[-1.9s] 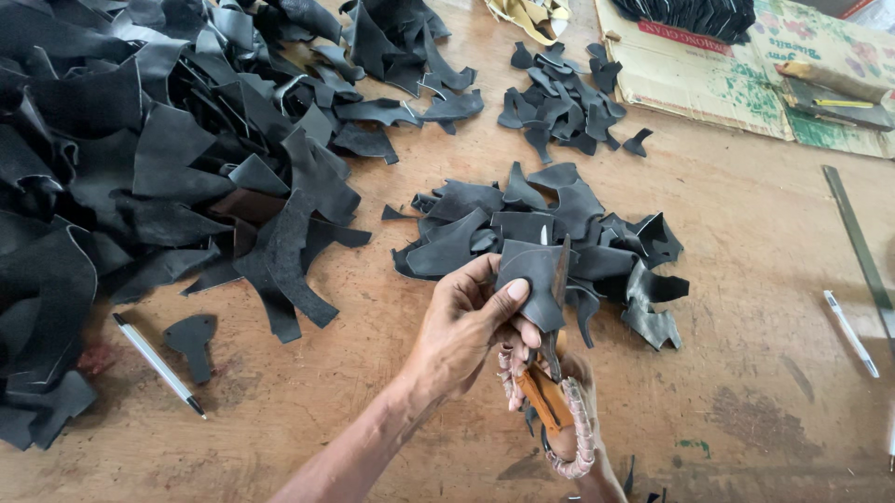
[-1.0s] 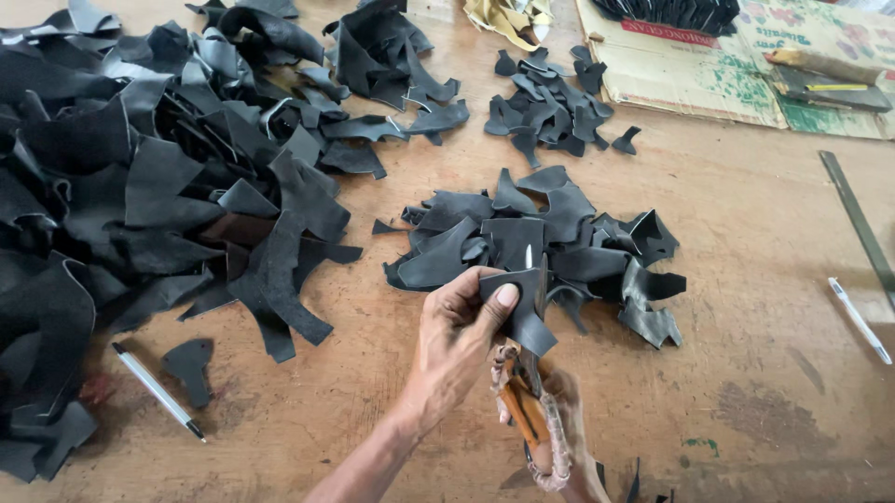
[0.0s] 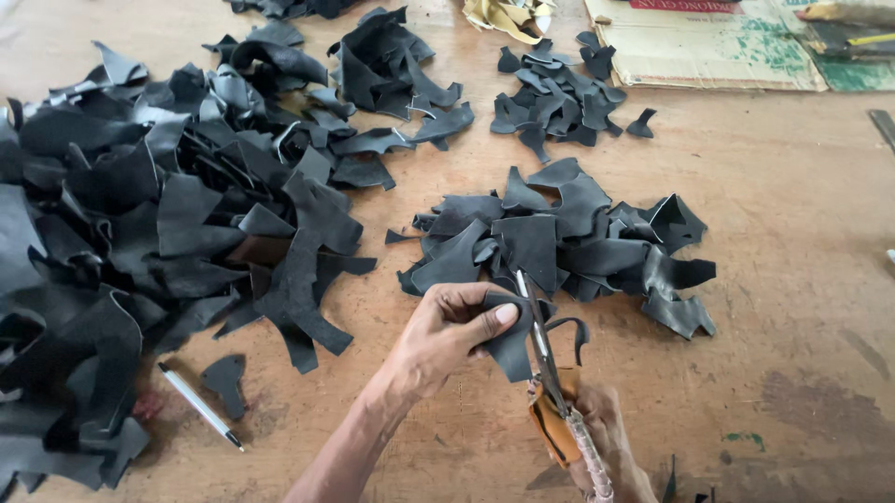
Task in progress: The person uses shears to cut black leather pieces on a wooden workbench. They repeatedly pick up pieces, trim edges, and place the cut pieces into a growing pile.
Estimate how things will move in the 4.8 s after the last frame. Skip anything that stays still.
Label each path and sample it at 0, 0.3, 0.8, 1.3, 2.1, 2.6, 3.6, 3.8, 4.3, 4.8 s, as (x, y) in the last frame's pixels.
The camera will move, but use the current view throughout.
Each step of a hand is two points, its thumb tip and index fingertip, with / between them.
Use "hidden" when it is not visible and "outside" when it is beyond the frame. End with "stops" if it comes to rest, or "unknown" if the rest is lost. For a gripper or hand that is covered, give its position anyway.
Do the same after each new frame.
shears with orange wrapped handles: (554, 391) (545, 406) (573, 379) (554, 373) (544, 357) (552, 353) (552, 364) (550, 363) (560, 354) (567, 366)
black leather piece: (509, 333) (513, 355) (503, 290) (490, 271) (505, 272) (509, 270) (510, 278) (510, 277) (513, 276) (515, 286)
left hand: (514, 312)/(526, 312) (522, 338)/(532, 337) (498, 314)/(502, 286) (497, 279)/(488, 261) (513, 281)/(502, 265) (513, 277)/(514, 258) (512, 278)/(521, 274) (520, 276)/(527, 274) (527, 278)/(535, 278) (529, 285)/(536, 281)
right hand: (556, 397)/(537, 395) (543, 401)/(528, 402) (570, 380)/(547, 374) (557, 364)/(532, 366) (532, 353)/(520, 350) (538, 350)/(526, 349) (541, 372)/(527, 374) (541, 360)/(523, 354) (551, 363)/(536, 358) (568, 382)/(548, 378)

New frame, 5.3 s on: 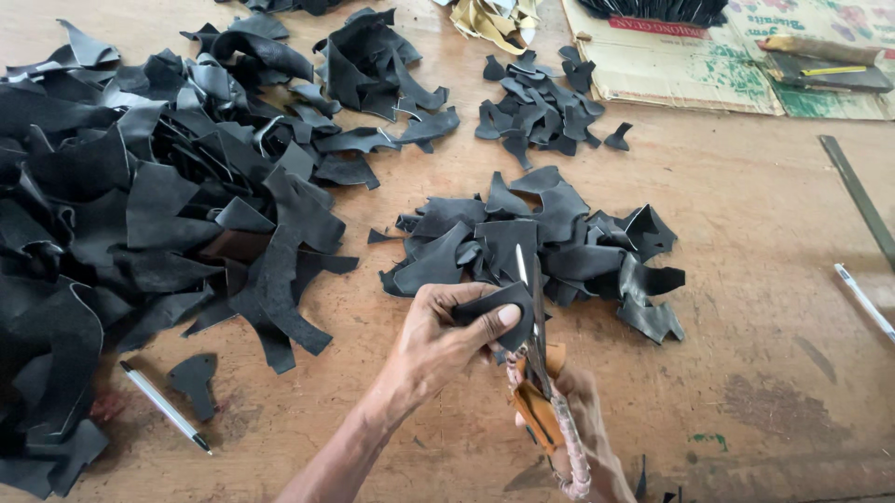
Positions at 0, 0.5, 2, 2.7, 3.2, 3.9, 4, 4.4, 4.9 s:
black leather piece: (503, 310) (491, 300) (503, 277) (509, 281) (510, 284) (519, 293) (518, 294) (517, 302) (526, 310)
left hand: (518, 314)/(523, 310) (514, 322)/(503, 302) (498, 288)/(508, 291) (501, 294)/(508, 293) (502, 291)/(509, 288) (510, 294)/(514, 289) (509, 295)/(514, 291) (505, 295)/(500, 295) (518, 304)/(509, 303)
right hand: (532, 368)/(518, 380) (528, 388)/(517, 383) (526, 367)/(510, 365) (528, 375)/(517, 375) (516, 380)/(509, 375) (530, 366)/(520, 367) (530, 368)/(521, 367) (520, 376)/(521, 382) (530, 361)/(520, 370)

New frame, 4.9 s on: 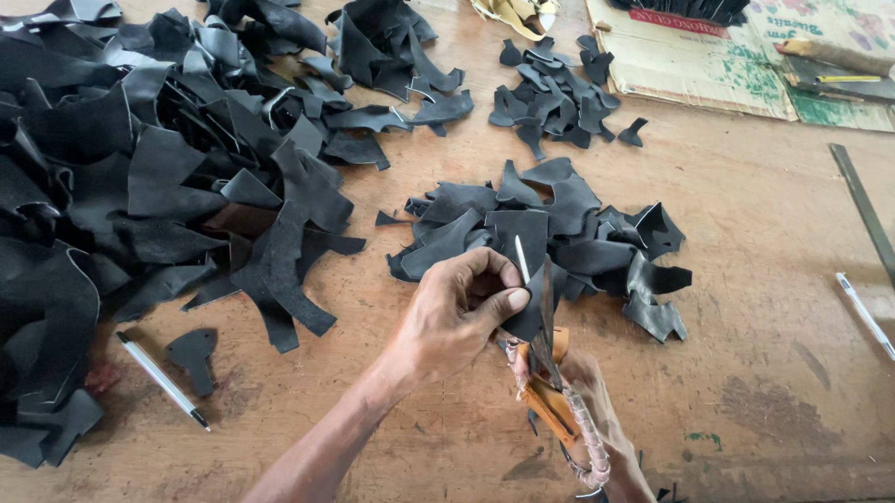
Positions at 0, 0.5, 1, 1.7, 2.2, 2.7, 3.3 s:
shears with orange wrapped handles: (550, 366) (550, 371) (549, 375) (544, 385) (535, 382) (518, 444) (548, 405)
black leather piece: (533, 303) (532, 307) (535, 308) (531, 323) (521, 335) (504, 393) (495, 388)
left hand: (525, 297)/(516, 295) (523, 297)/(519, 299) (523, 300)/(522, 306) (519, 303)/(517, 315) (522, 305)/(515, 317) (505, 362)/(498, 377) (501, 373)/(496, 372)
right hand: (529, 354)/(519, 363) (536, 357)/(520, 360) (553, 376)/(522, 366) (527, 384)/(513, 388) (530, 374)/(511, 382) (524, 430)/(502, 434) (565, 416)/(530, 418)

